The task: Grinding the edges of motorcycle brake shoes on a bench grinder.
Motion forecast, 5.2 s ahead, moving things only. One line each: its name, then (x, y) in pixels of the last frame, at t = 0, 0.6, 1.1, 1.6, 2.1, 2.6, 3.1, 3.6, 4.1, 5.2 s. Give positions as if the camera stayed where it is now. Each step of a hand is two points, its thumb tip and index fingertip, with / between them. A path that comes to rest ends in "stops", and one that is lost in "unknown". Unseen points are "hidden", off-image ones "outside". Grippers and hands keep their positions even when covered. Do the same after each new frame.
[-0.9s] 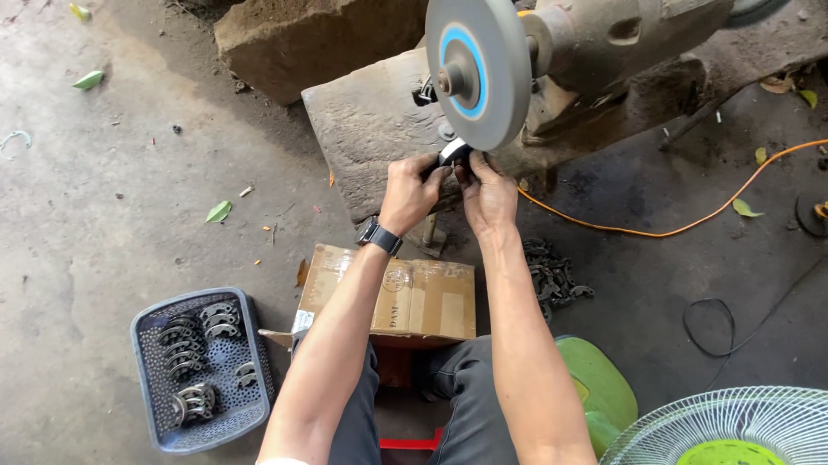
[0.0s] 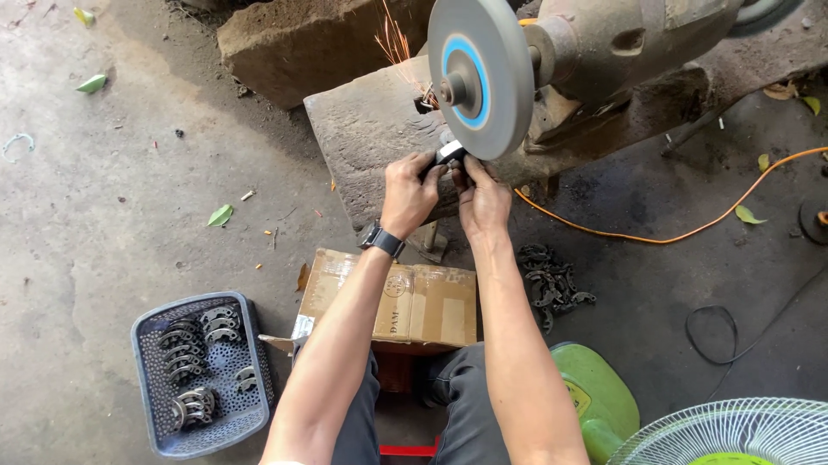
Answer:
left hand: (438, 167)/(437, 150) (424, 171)/(424, 154) (436, 168)/(435, 150) (440, 167)/(440, 152) (420, 173)/(419, 157) (432, 167)/(429, 150) (434, 167)/(433, 148) (436, 174)/(434, 158) (435, 165)/(435, 148) (426, 167)/(426, 149)
right hand: (472, 158)/(470, 150) (459, 162)/(456, 154) (469, 159)/(467, 152) (476, 163)/(474, 155) (454, 165)/(450, 159) (460, 156)/(459, 150) (469, 156)/(468, 148) (471, 160)/(470, 152) (470, 156)/(469, 148) (460, 155)/(455, 150)

